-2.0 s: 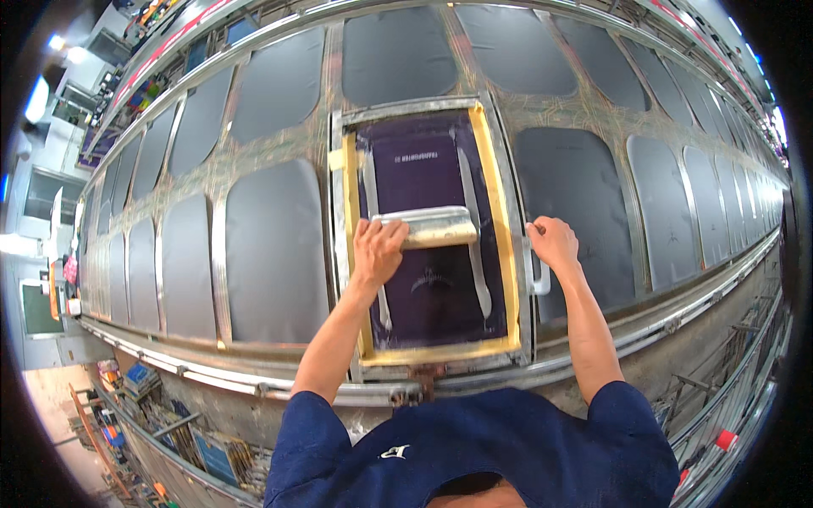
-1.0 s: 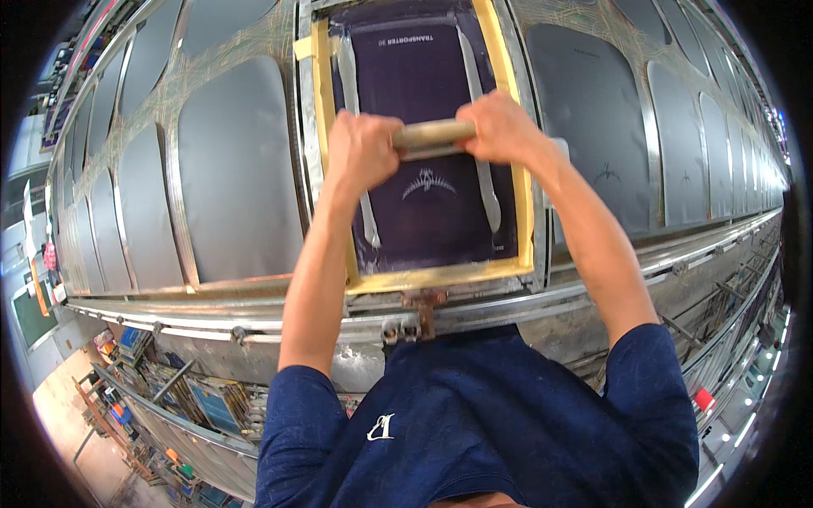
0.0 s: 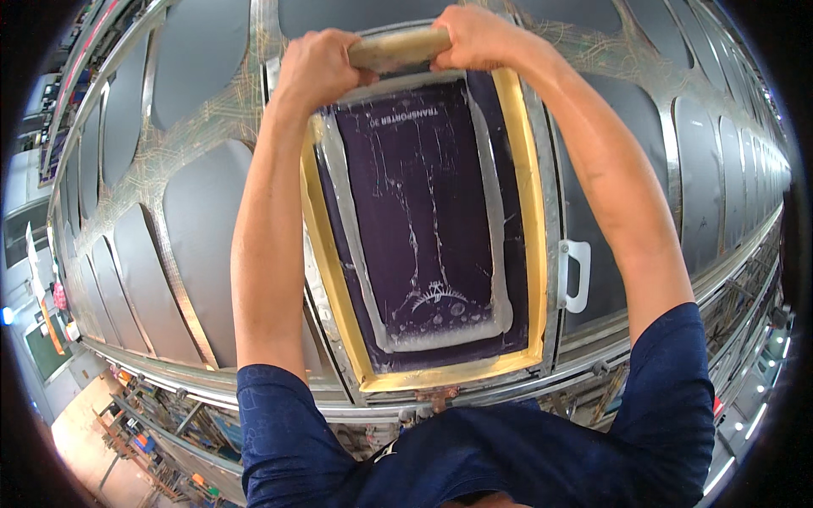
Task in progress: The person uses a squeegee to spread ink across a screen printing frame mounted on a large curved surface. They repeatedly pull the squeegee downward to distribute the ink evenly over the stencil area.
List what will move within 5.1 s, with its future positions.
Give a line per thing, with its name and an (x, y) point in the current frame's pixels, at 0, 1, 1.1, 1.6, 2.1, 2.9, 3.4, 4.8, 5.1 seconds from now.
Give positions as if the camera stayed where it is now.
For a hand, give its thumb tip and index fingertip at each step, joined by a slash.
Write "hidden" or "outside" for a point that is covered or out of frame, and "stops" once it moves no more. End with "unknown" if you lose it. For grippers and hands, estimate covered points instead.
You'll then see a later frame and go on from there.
wooden-handled squeegee: (399, 50) (454, 335) (452, 337) (312, 357) (278, 385) (196, 129) (223, 247) (204, 173) (254, 322)
purple screen printing frame: (419, 213) (430, 209) (426, 203) (299, 220) (269, 233) (258, 250) stops
left hand: (372, 77)/(363, 52) (415, 343)/(423, 331) (413, 344)/(421, 332) (290, 366)/(289, 357) (262, 384)/(259, 378) (188, 155)/(183, 132) (208, 259)/(205, 250) (192, 194)/(184, 179) (234, 325)/(228, 323)
right hand: (440, 70)/(447, 54) (577, 207)/(586, 199) (571, 200)/(575, 203) (434, 227)/(444, 232) (353, 240)/(367, 244) (214, 137)/(219, 111) (247, 254)/(248, 239) (227, 180)/(229, 160) (278, 323)/(277, 315)

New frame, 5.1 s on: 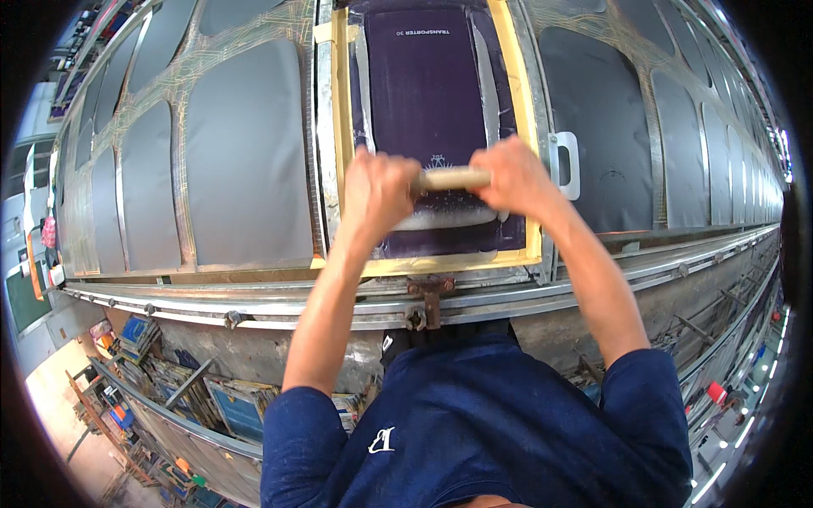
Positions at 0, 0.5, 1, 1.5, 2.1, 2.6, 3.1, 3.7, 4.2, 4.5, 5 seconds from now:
wooden-handled squeegee: (447, 179) (451, 228) (314, 228) (258, 276) (236, 60) (244, 61) (253, 237) (244, 34) (241, 102) (252, 237) (247, 246)
purple screen printing frame: (429, 124) (436, 122) (326, 120) (275, 144) (266, 150) (266, 150) (266, 150) (266, 150) (266, 150) (266, 150) (294, 136)
left hand: (411, 183)/(409, 177) (406, 231)/(414, 224) (283, 246)/(285, 232) (238, 282)/(237, 269) (222, 78)/(218, 73) (228, 83)/(226, 68) (232, 241)/(230, 234) (227, 55)/(224, 44) (224, 119)/(221, 106) (229, 240)/(224, 238) (232, 252)/(229, 250)
right hand: (476, 184)/(482, 172) (557, 119)/(562, 125) (448, 111)/(454, 120) (361, 124)/(372, 131) (256, 60)/(266, 33) (264, 67)/(271, 53) (278, 239)/(277, 227) (264, 40)/(270, 26) (260, 106)/(264, 90) (270, 239)/(275, 220) (367, 120)/(382, 125)

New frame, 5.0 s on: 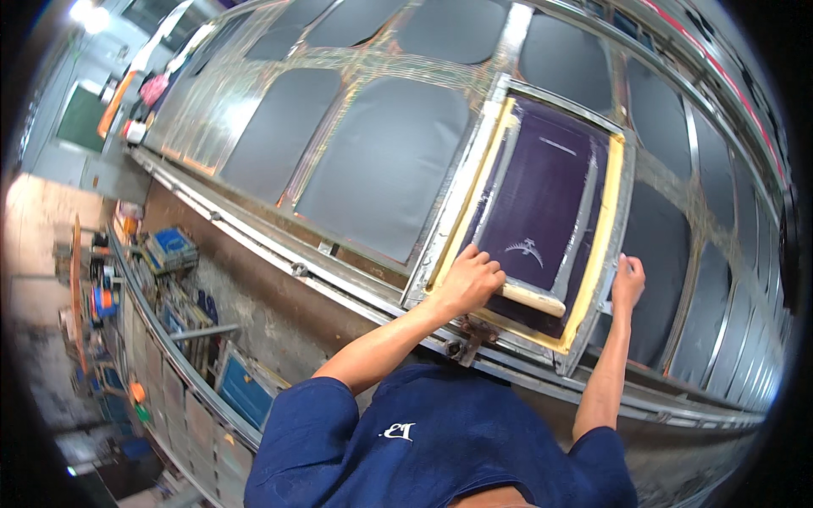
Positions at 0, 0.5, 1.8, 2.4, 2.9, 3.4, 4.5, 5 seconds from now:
wooden-handled squeegee: (516, 292) (384, 226) (434, 73) (367, 222) (424, 88) (431, 78) (355, 223) (254, 174)
purple screen printing frame: (537, 216) (427, 165) (402, 169) (402, 169) (402, 169) (402, 169) (417, 169) (308, 131)
left hand: (488, 286)/(490, 283) (356, 227)/(365, 218) (413, 81)/(416, 69) (348, 215)/(348, 207) (403, 94)/(402, 84) (412, 87)/(415, 74) (334, 223)/(336, 215) (241, 180)/(245, 171)
right hand: (625, 255)/(625, 261) (519, 200)/(522, 208) (447, 87)/(454, 80) (389, 229)/(394, 224) (442, 103)/(448, 96) (445, 95)/(455, 90) (503, 183)/(506, 196) (351, 139)/(360, 146)

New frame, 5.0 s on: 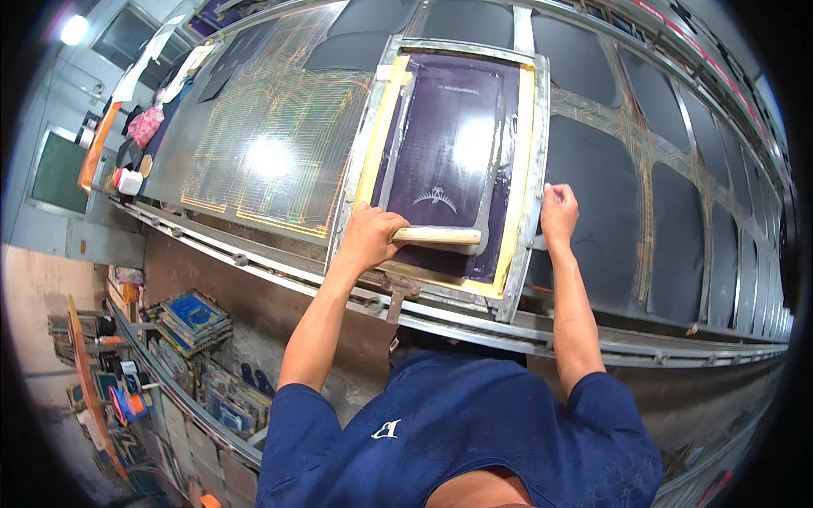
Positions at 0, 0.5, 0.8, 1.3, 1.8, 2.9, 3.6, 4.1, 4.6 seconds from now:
wooden-handled squeegee: (426, 235) (422, 255) (449, 133) (461, 77) (440, 208) (458, 85) (419, 229) (419, 270) (429, 203)
left hand: (398, 244)/(408, 232) (393, 250)/(403, 238) (418, 130)/(429, 122) (443, 87)/(442, 73) (411, 207)/(416, 199) (443, 92)/(443, 78) (402, 231)/(412, 218) (390, 278)/(402, 263) (399, 209)/(415, 194)
right hand: (551, 187)/(554, 193) (541, 196)/(545, 204) (513, 133)/(519, 127) (479, 92)/(485, 84) (464, 218)/(471, 210) (484, 101)/(491, 95) (472, 220)/(486, 202) (545, 184)/(546, 192) (550, 192)/(551, 199)

